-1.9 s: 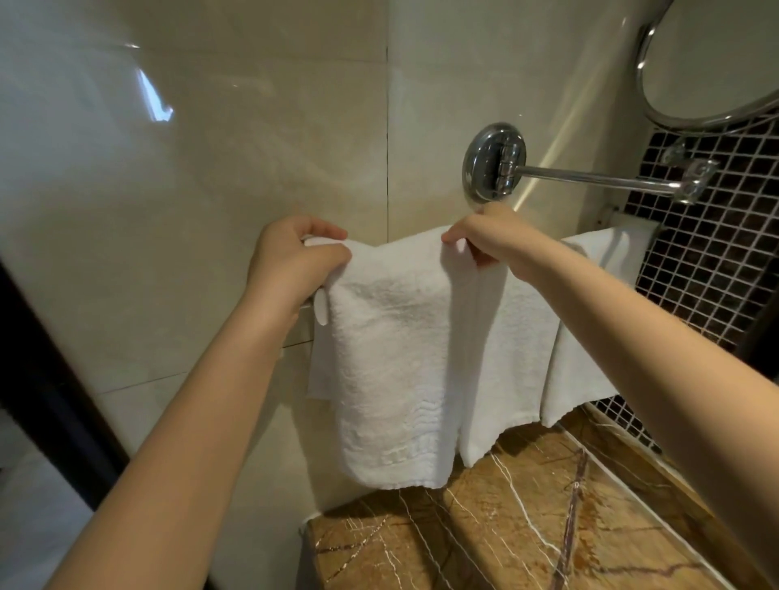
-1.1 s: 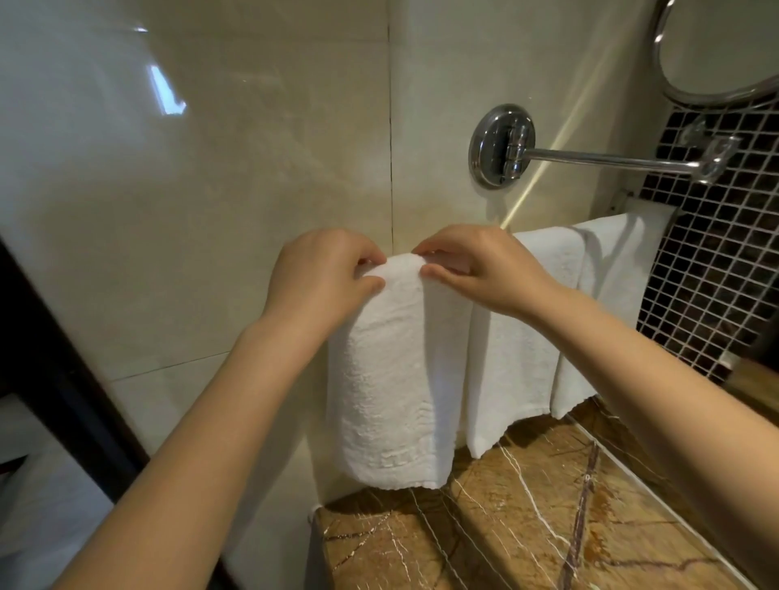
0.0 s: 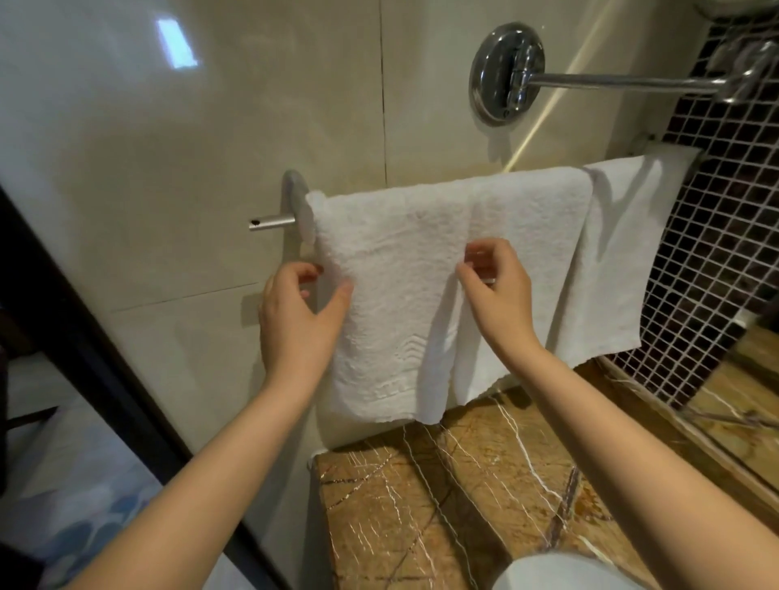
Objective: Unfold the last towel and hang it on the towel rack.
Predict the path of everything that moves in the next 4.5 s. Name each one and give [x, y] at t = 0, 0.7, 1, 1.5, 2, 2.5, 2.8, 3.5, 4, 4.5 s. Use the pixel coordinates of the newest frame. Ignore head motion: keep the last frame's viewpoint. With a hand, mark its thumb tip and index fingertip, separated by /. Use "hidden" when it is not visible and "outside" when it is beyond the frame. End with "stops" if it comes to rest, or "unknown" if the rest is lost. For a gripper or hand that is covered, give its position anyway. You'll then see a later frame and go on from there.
white towel with embossed logo: [389, 304] [401, 302] [396, 302] [391, 308] [395, 312] [400, 316] [396, 312] [397, 309] stops
left hand: [347, 280]/[323, 269] [376, 261]/[363, 259] [371, 266]/[355, 281] [351, 296]/[343, 309] [374, 344]/[365, 344] [375, 363]/[365, 359] [374, 396]/[368, 399] [382, 405]/[370, 398] [378, 416]/[367, 410] [378, 419]/[368, 414]
right hand: [459, 262]/[464, 247] [446, 239]/[438, 247] [446, 243]/[439, 260] [436, 271]/[420, 281] [443, 317]/[432, 319] [446, 345]/[439, 349] [439, 374]/[435, 389] [441, 398]/[438, 389] [430, 423]/[427, 409] [422, 387]/[425, 369]

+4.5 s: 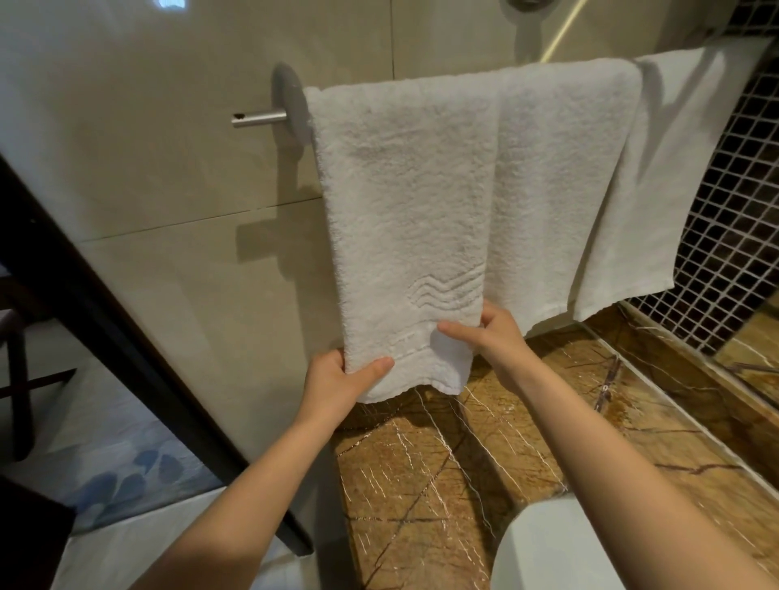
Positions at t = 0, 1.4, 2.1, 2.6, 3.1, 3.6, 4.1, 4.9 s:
left hand: [388, 360]/[377, 355] [387, 362]/[372, 352] [385, 356]/[372, 342] [380, 346]/[367, 330] [375, 347]/[364, 333] [376, 358]/[364, 342] [389, 366]/[373, 344] [347, 267]/[351, 260]
right hand: [436, 325]/[439, 306] [448, 359]/[458, 364] [446, 358]/[446, 352] [445, 341]/[442, 334] [431, 335]/[435, 302] [438, 357]/[441, 339] [430, 378]/[450, 360] [371, 360]/[368, 359]

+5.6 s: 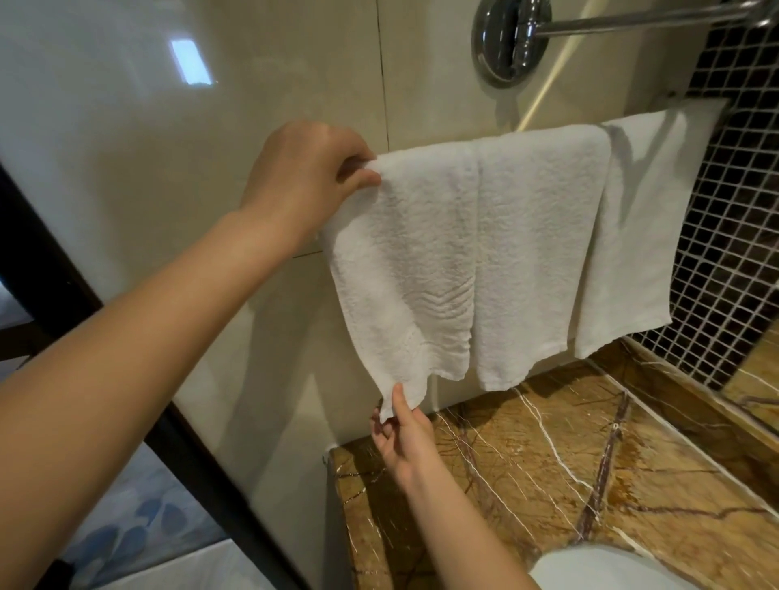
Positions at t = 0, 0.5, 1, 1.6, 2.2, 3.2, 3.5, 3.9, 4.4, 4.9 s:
white towel with embossed logo: [408, 270] [404, 281] [405, 282] [416, 302] stops
white terry towel: [536, 253] [536, 253] [536, 253] [539, 247] [531, 248] [503, 266] [503, 266] [503, 266] [503, 266] [518, 266]
plain white towel: [643, 228] [643, 228] [643, 228] [643, 228] [643, 228] [662, 223] [661, 229] [664, 220] [669, 221] [702, 133]
left hand: [381, 165]/[371, 151] [408, 165]/[402, 145] [427, 170]/[409, 148] [504, 156]/[510, 132] [504, 151]/[509, 130] [621, 132]/[622, 110] [622, 124]/[619, 113] [619, 122]/[622, 109] [616, 123]/[620, 110] [565, 134]/[555, 117]
right hand: [389, 388]/[379, 391] [392, 397]/[386, 398] [407, 406]/[401, 406] [478, 357]/[467, 358] [470, 362]/[458, 365] [564, 327]/[536, 321] [555, 327]/[535, 318] [555, 339]/[549, 328] [568, 336]/[550, 342] [649, 243]/[653, 204]

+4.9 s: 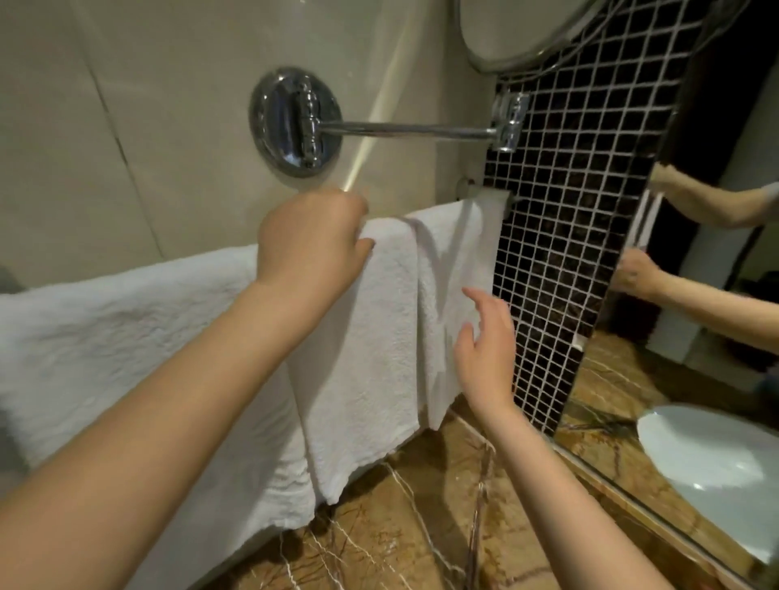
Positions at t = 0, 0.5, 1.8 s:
white towel with embossed logo: [195, 432] [195, 432] [178, 427]
white terry towel: [357, 353] [364, 353] [348, 327]
left hand: [367, 230]/[357, 211] [357, 236]/[348, 235] [63, 317]/[61, 300]
right hand: [468, 324]/[466, 286] [435, 252]/[409, 200] [249, 333]/[183, 242]

